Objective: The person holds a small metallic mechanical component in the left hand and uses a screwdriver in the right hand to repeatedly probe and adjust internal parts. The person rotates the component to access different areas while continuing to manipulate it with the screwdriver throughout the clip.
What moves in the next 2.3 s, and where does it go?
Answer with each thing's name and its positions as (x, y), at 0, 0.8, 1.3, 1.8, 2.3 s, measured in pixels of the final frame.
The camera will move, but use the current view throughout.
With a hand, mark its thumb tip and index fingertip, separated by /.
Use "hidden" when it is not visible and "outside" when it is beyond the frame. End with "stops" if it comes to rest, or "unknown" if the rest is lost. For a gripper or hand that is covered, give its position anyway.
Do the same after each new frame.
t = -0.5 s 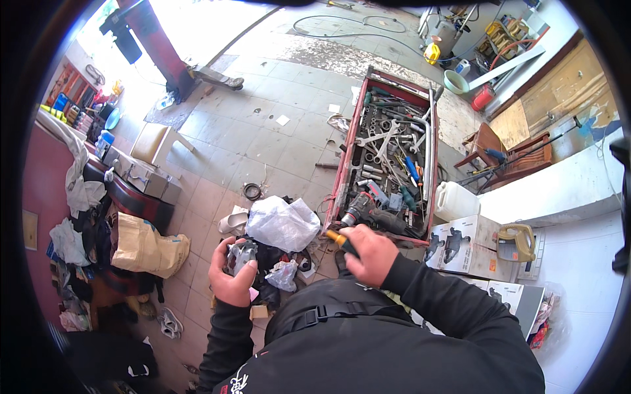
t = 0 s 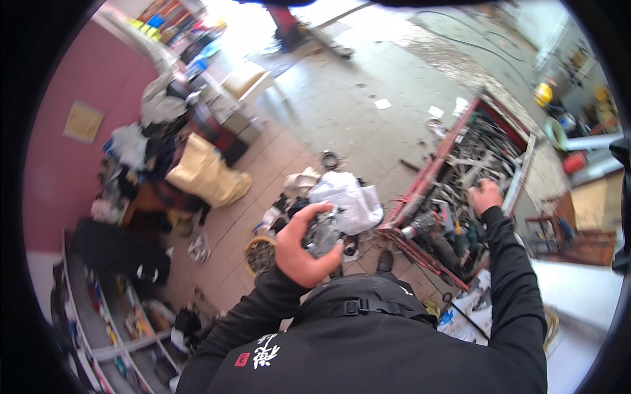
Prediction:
small metallic mechanical component: (322, 232) (331, 229) (321, 231) (292, 273) (270, 278)
green-handled pliers: hidden hidden (532, 144) (451, 190) (322, 286)
left hand: (333, 247)/(324, 207) (345, 242)/(327, 200) (337, 245)/(315, 207) (302, 291)/(298, 252) (281, 289)/(268, 256)
right hand: (472, 189)/(479, 183) (489, 134)/(490, 133) (527, 160)/(527, 160) (456, 249)/(436, 217) (357, 314)/(329, 295)

